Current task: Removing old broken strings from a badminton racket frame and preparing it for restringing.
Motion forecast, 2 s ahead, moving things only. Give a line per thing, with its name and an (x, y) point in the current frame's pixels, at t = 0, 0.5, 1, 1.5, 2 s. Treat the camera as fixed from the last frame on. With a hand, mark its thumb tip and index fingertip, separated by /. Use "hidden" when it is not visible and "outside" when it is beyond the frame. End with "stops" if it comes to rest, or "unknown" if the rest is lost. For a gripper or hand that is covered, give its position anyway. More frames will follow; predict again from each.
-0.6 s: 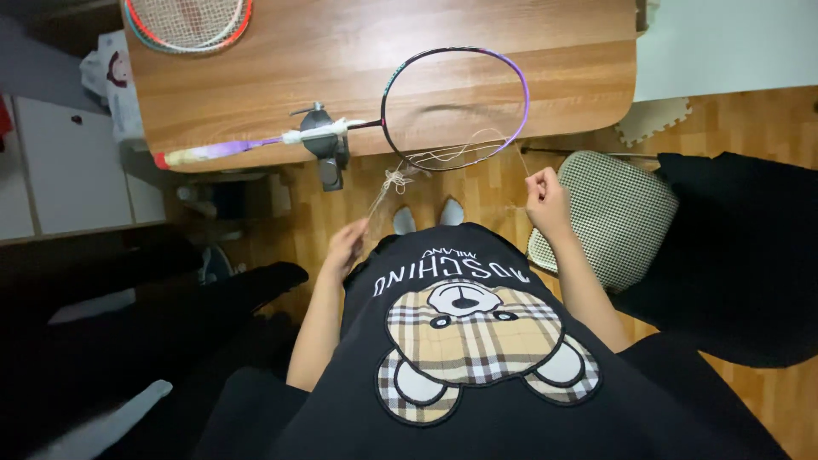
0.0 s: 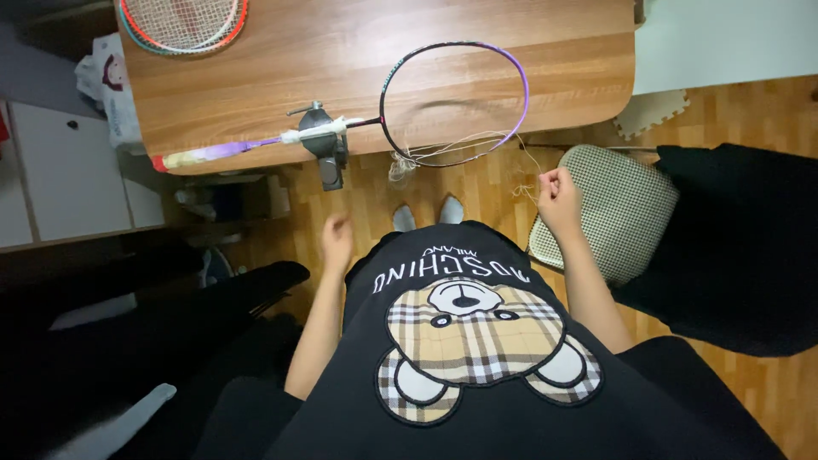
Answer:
left hand: (348, 223)/(346, 215) (406, 161)/(408, 149) (400, 192)/(406, 180) (421, 216)/(422, 220) (338, 194)/(353, 203)

